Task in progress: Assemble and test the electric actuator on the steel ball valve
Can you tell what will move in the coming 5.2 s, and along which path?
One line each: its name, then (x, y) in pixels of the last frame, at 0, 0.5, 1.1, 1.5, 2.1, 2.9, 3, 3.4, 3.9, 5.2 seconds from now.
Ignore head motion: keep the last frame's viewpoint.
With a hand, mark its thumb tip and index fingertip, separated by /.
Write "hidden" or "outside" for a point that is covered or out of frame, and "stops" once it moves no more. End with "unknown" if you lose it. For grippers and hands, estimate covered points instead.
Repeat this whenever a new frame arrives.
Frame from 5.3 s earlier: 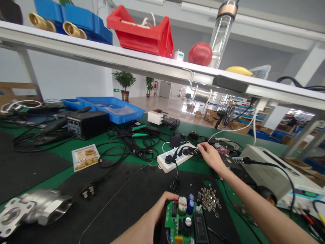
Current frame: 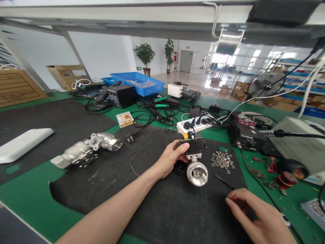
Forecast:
electric actuator with green circuit board on steel ball valve: (193, 159) (195, 161) (207, 176) (206, 175) (206, 174) (199, 161) stops
thin L-shaped hex key: (226, 198) (223, 192) (218, 201) stops
left hand: (188, 145)/(189, 147) (193, 151)/(190, 146) (209, 191)/(203, 155) (208, 191)/(202, 155) (210, 191)/(203, 154) (199, 154)/(196, 144) (199, 154)/(196, 143) stops
right hand: (231, 205)/(232, 202) (233, 204)/(227, 197) (238, 201)/(233, 195) (218, 167)/(214, 162) (219, 167)/(213, 163) (202, 138)/(200, 139) stops

